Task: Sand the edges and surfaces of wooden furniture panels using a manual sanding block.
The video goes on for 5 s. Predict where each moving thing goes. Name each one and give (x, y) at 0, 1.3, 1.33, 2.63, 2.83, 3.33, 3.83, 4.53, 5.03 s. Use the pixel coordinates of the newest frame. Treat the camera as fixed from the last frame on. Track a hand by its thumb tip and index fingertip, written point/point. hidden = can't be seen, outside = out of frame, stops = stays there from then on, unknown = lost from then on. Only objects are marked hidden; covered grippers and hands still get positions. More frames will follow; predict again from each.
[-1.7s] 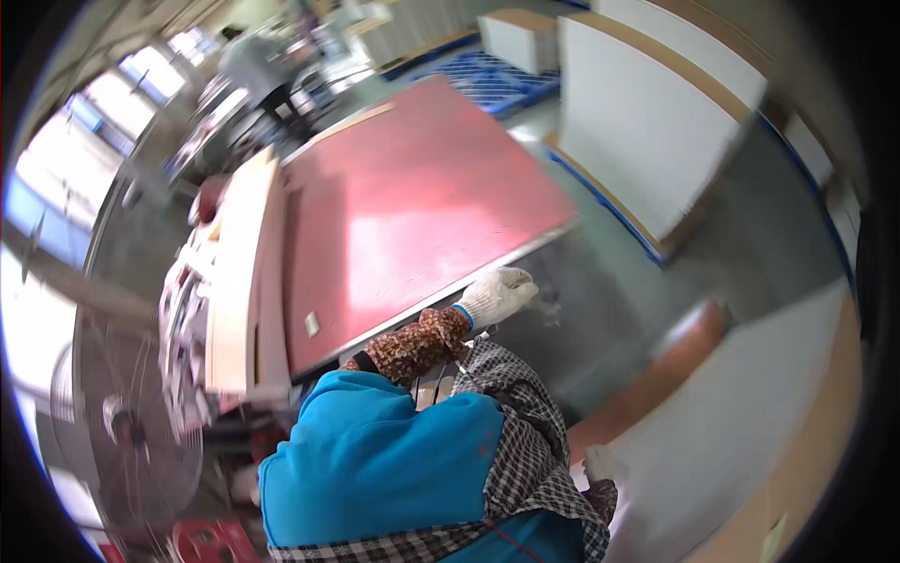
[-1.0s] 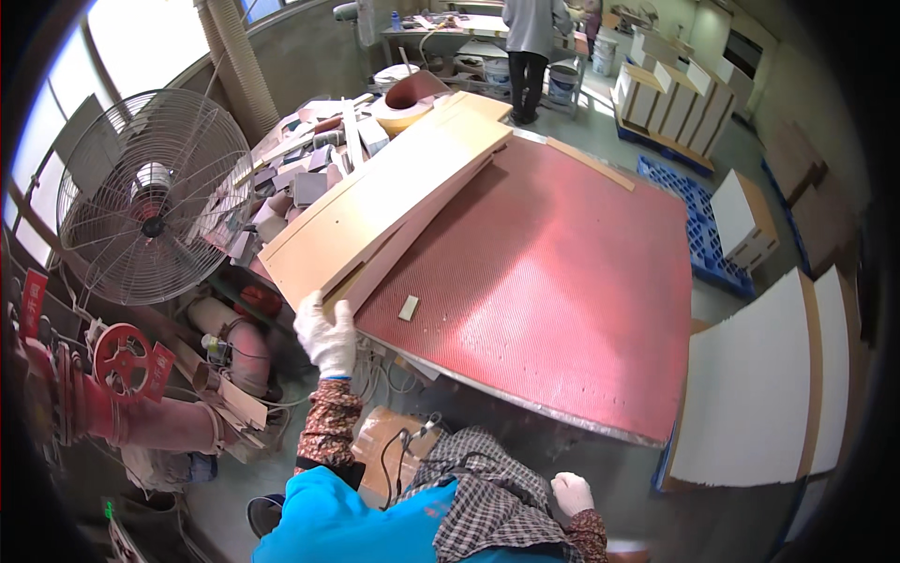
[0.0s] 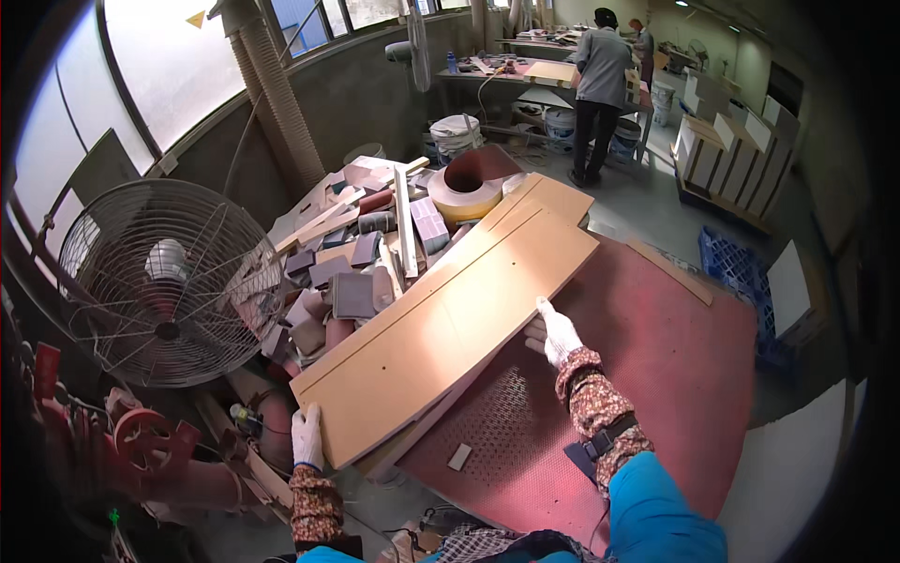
grooved wooden panel: (450, 327) (583, 539) (602, 530) stops
grooved wooden panel: (551, 197) (551, 197) (551, 197) (579, 364) (616, 395) (623, 466) (624, 472) (597, 473) (684, 522)
grooved wooden panel: hidden (435, 343) (435, 343) (435, 343) (435, 343) (435, 343) (435, 343) (454, 316) (454, 323)
left hand: (312, 406)/(314, 406) (479, 449)/(479, 464) (491, 435)/(490, 452) (539, 409)/(539, 412) (547, 360)/(556, 375) (476, 410)/(507, 428) (529, 407)/(503, 393) (399, 384)/(367, 360) (365, 380)/(343, 379)
right hand: (537, 299)/(531, 311) (707, 550)/(700, 549) (709, 541)/(700, 546) (632, 438)/(623, 430) (689, 495)/(684, 482) (702, 541)/(714, 519) (725, 507)/(734, 510) (721, 497)/(733, 496) (501, 409)/(510, 406)

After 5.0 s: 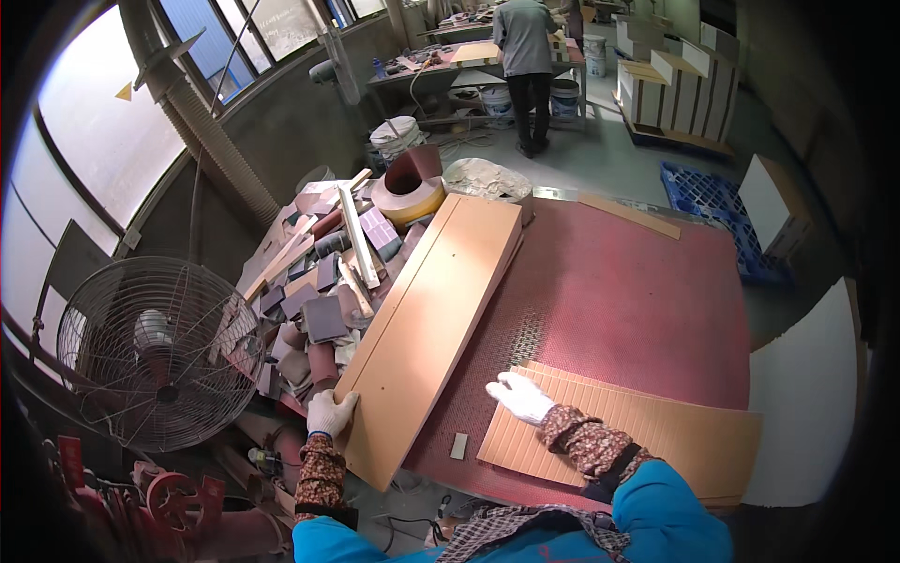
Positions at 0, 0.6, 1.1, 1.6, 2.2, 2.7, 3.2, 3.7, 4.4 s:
grooved wooden panel: (425, 321) (499, 352) (620, 358) (647, 418) (650, 423) (634, 450) (621, 452) (615, 451) (638, 463)
left hand: (356, 394)/(338, 398) (466, 450)/(443, 457) (548, 402)/(560, 406) (469, 413)/(461, 413) (607, 340)/(585, 341) (584, 387)/(564, 384) (487, 420)/(479, 424) (494, 423)/(485, 438) (459, 438)/(437, 430)
right hand: (489, 392)/(499, 386) (522, 402)/(520, 402) (721, 419)/(730, 393) (701, 497)/(712, 469) (763, 442)/(750, 447) (758, 446)/(745, 454) (761, 443)/(745, 452) (762, 436)/(743, 445) (711, 544)/(712, 548)

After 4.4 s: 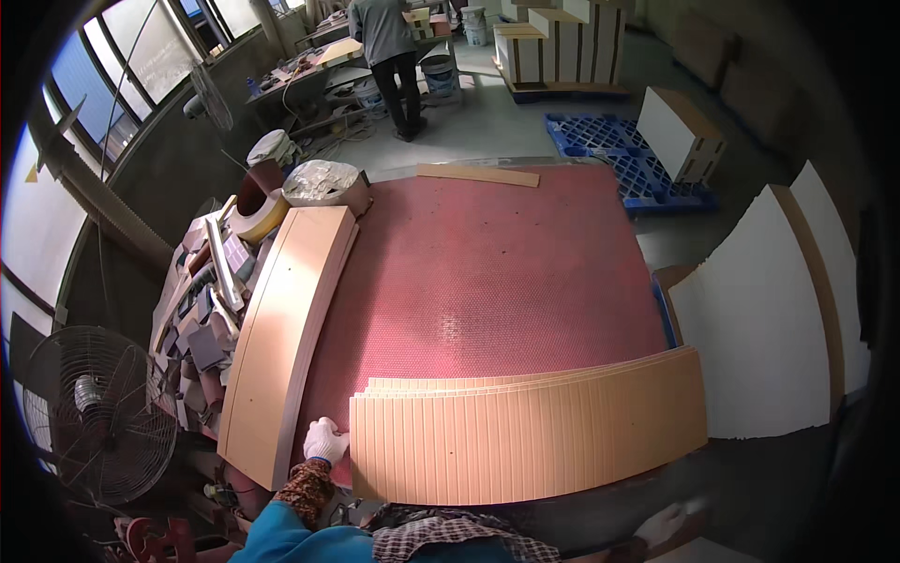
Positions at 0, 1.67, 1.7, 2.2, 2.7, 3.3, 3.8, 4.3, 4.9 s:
grooved wooden panel: (527, 441) (527, 441) (527, 441) (527, 441) (527, 441) (527, 441) (519, 425) (496, 409) (486, 391)
left hand: (352, 437)/(332, 432) (328, 435)/(321, 436) (327, 434)/(321, 436) (282, 422)/(288, 414) (276, 410)/(279, 401) (297, 423)/(297, 418) (333, 467)/(343, 451) (339, 455)/(349, 445) (347, 456)/(356, 454)
right hand: (676, 500)/(682, 501) (517, 494)/(526, 497) (515, 497)/(524, 499) outside outside (617, 528)/(618, 526) (717, 403)/(709, 396) (701, 416)/(694, 405) (631, 386)/(648, 364)

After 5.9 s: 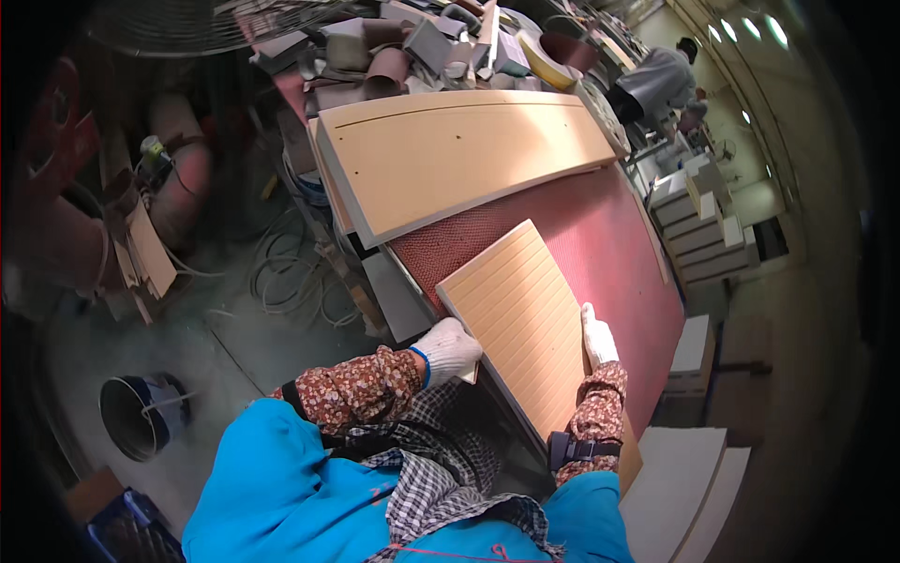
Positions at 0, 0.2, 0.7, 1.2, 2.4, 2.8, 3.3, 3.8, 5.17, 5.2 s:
grooved wooden panel: (532, 331) (526, 350) (544, 387) (544, 387) (535, 374) (543, 370) (536, 384) (578, 416) stops
small sanding block: (470, 373) (428, 350) (442, 367) (545, 465) (556, 527) (581, 518) (590, 520) (585, 523) (552, 542) (560, 544)
left hand: (479, 355)/(472, 356) (436, 344)/(439, 339) (476, 345)/(476, 336) (557, 459)/(570, 436) (408, 234)/(401, 213) (415, 214)/(436, 224) (419, 208)/(420, 201) (591, 346)/(600, 316) (601, 378)/(590, 363) (602, 378)/(590, 362)
right hand: (585, 302)/(581, 324) (566, 294)/(559, 316) (512, 426)/(509, 414) (549, 471)/(535, 463) (562, 525)/(549, 528) (583, 519)/(573, 520) (595, 522)/(583, 524) (585, 523)/(581, 529) (559, 541)/(561, 539) (560, 543)/(563, 541)

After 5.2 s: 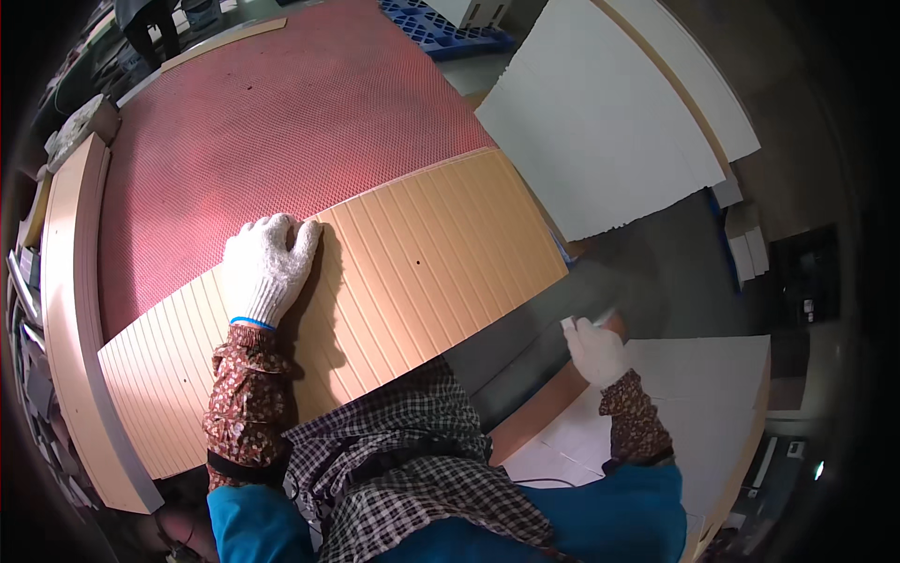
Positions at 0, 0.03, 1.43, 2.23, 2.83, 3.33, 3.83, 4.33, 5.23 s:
small sanding block: (570, 328) (578, 319) (554, 261) (518, 211) (535, 241) (548, 297) (477, 159) (536, 270) (480, 185)
right hand: (573, 320)/(574, 311) (577, 320)/(577, 312) (548, 266)/(563, 271) (517, 209)/(531, 221) (531, 244)/(546, 249) (548, 307)/(554, 301) (475, 151)/(491, 168) (530, 274)/(545, 279) (480, 182)/(497, 197)

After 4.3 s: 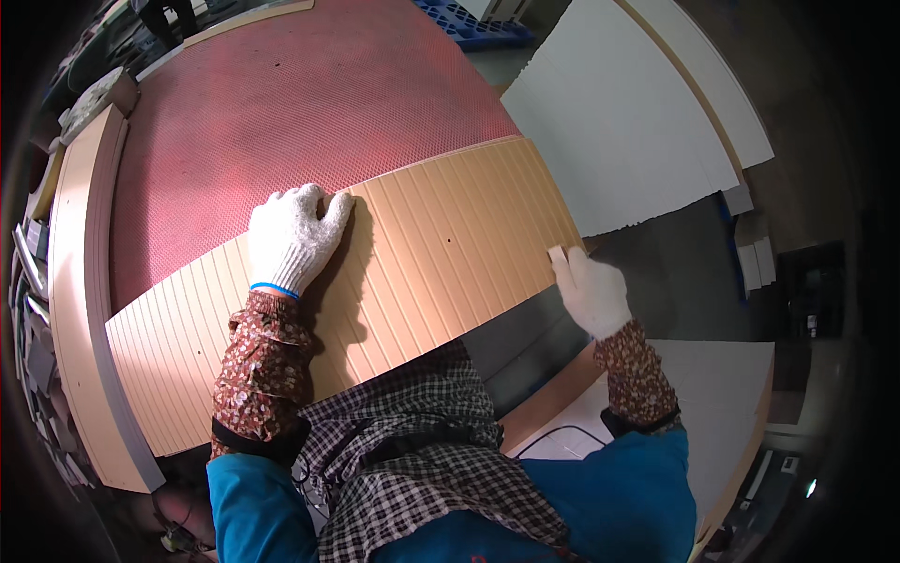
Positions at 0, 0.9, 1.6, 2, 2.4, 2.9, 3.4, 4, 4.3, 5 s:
small sanding block: (557, 258) (506, 170) (561, 309) (552, 291) (487, 146) (539, 257) (543, 303) (544, 300) (495, 188) (542, 303)
right hand: (552, 261)/(565, 267) (507, 168)/(521, 184) (558, 308)/(572, 315) (548, 297)/(561, 304) (484, 142)/(499, 154) (533, 264)/(549, 269) (538, 311)/(548, 311) (539, 306)/(543, 297) (495, 190)/(513, 202) (531, 316)/(548, 315)

